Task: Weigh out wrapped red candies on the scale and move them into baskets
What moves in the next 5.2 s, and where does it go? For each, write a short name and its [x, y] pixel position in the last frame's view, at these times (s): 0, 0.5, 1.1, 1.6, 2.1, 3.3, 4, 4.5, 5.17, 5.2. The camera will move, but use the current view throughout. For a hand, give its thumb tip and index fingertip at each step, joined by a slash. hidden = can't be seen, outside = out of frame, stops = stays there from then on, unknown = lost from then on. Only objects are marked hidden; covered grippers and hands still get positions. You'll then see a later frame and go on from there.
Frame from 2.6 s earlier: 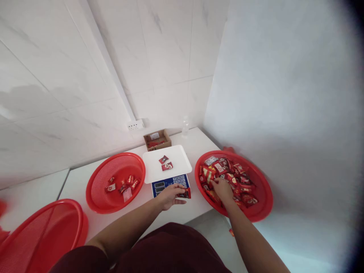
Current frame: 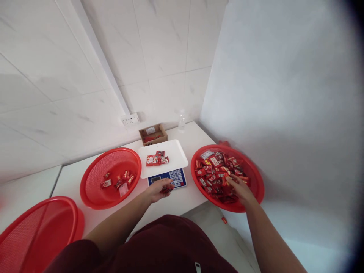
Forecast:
red candy with white label: [167, 188] [173, 190] [174, 182] [160, 155] [160, 154] [106, 183] stops
left hand: [172, 179]/[172, 181] [178, 186]/[176, 183] [177, 180]/[175, 176] [167, 166]/[164, 157] [174, 164]/[171, 154] [198, 182]/[199, 174] [184, 196]/[186, 189] [172, 197]/[175, 191] stops
right hand: [227, 177]/[227, 175] [210, 171]/[210, 173] [222, 187]/[222, 188] [219, 188]/[218, 188] [218, 188]/[218, 187] [217, 185]/[216, 184] [231, 177]/[232, 179] [210, 181]/[213, 179] [178, 192]/[178, 189] [174, 195]/[173, 191]

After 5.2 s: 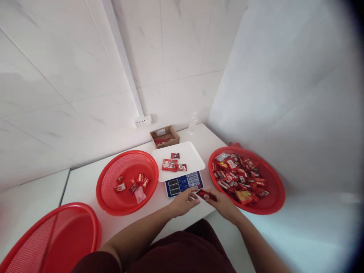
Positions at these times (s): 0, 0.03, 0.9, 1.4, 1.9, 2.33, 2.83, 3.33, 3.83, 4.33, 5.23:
red wrapped candy: [204, 195] [200, 196] [180, 159] stops
red wrapped candy: hidden hidden hidden hidden [261, 185] [197, 186] [186, 174] [176, 165] stops
red candy with white ends: hidden hidden hidden hidden [258, 184] [205, 195] [216, 184] [249, 185] hidden hidden hidden
red and yellow candy packet: [244, 197] [244, 197] [244, 197] [252, 181] [250, 163] stops
left hand: [199, 203]/[199, 194] [200, 203]/[200, 196] [188, 172]/[186, 160] [187, 186]/[184, 172] [194, 186]/[191, 174] [202, 180]/[201, 182] unknown

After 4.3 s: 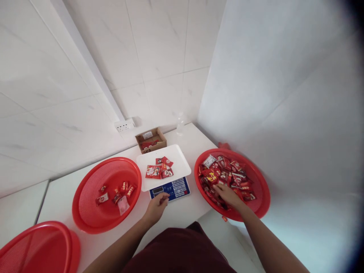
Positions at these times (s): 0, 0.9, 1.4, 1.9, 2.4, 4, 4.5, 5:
small square red candy: hidden hidden hidden [223, 175] [176, 188] [176, 164] stops
red plastic basket: [35, 249] [35, 249] [35, 249] [35, 249] [35, 249] [35, 249] [37, 241] [82, 215]
left hand: [168, 200]/[170, 197] [168, 201]/[171, 198] [168, 200]/[170, 197] [166, 202]/[169, 199] [177, 192]/[178, 189] [129, 193]/[125, 181] [92, 218]/[78, 215] [138, 198]/[133, 187]
right hand: [214, 185]/[212, 188] [214, 174]/[216, 169] [220, 185]/[214, 183] [218, 176]/[224, 171] [179, 193]/[180, 184] [206, 199]/[208, 193] [207, 199]/[208, 193] unknown

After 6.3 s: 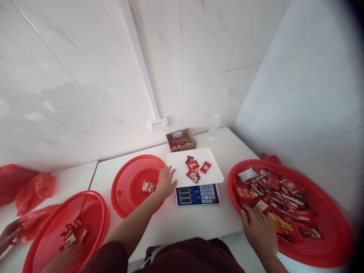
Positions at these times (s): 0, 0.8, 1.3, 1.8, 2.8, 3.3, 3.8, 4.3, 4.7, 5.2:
small dark red candy: [189, 159] [189, 159] [189, 159] [189, 159] [194, 156] [173, 161] [145, 167] stops
red and white wrapped candy: [193, 177] [194, 178] [199, 174] [187, 177] [145, 190] stops
red wrapped candy: [193, 165] [193, 165] [193, 165] [193, 165] [201, 166] [192, 164] hidden hidden hidden hidden
red wrapped candy: [191, 174] [193, 172] [194, 170] [194, 167] [151, 185] [151, 185] hidden hidden hidden hidden
small square red candy: [205, 167] [205, 167] [205, 167] [205, 167] [209, 169] [188, 169] [158, 171] stops
red plastic basket: [140, 187] [140, 187] [140, 187] [140, 187] [140, 187] [140, 187] [140, 187] [133, 179] stops
left hand: [175, 180]/[175, 170] [196, 181]/[195, 174] [203, 175]/[197, 160] [196, 168]/[194, 167] [208, 168]/[200, 157] [194, 165]/[193, 164] [169, 191]/[166, 179] [155, 191]/[153, 179] [179, 188]/[175, 174] [197, 199]/[199, 185]
right hand: [243, 212]/[243, 206] [243, 212]/[243, 207] [243, 212]/[243, 206] [242, 213]/[242, 206] [242, 213]/[241, 207] [243, 213]/[241, 207] [243, 201]/[244, 191] [266, 212]/[260, 202] [275, 200]/[269, 194] [256, 204]/[253, 205]

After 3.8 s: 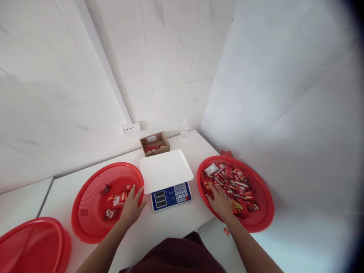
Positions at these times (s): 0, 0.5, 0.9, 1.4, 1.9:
red plastic basket: [107, 202] [100, 194] stops
left hand: [144, 199]/[140, 187] [129, 201]/[127, 189] [153, 193]/[150, 180] [171, 200]/[172, 187] [173, 200]/[175, 188]
right hand: [209, 194]/[210, 185] [226, 199]/[221, 193] [231, 189]/[227, 184] [219, 194]/[217, 196] [217, 185]/[222, 180]

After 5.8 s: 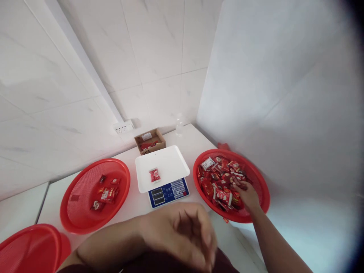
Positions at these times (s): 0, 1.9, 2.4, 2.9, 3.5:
red and yellow candy packet: hidden [176, 186] [164, 172] [167, 172] [163, 163]
red wrapped candy: hidden hidden [217, 197] [215, 200] [191, 198]
right hand: [233, 184]/[238, 182] [207, 182]/[211, 181] [215, 186]/[217, 186] [213, 188]/[212, 188] [187, 204]/[188, 198]

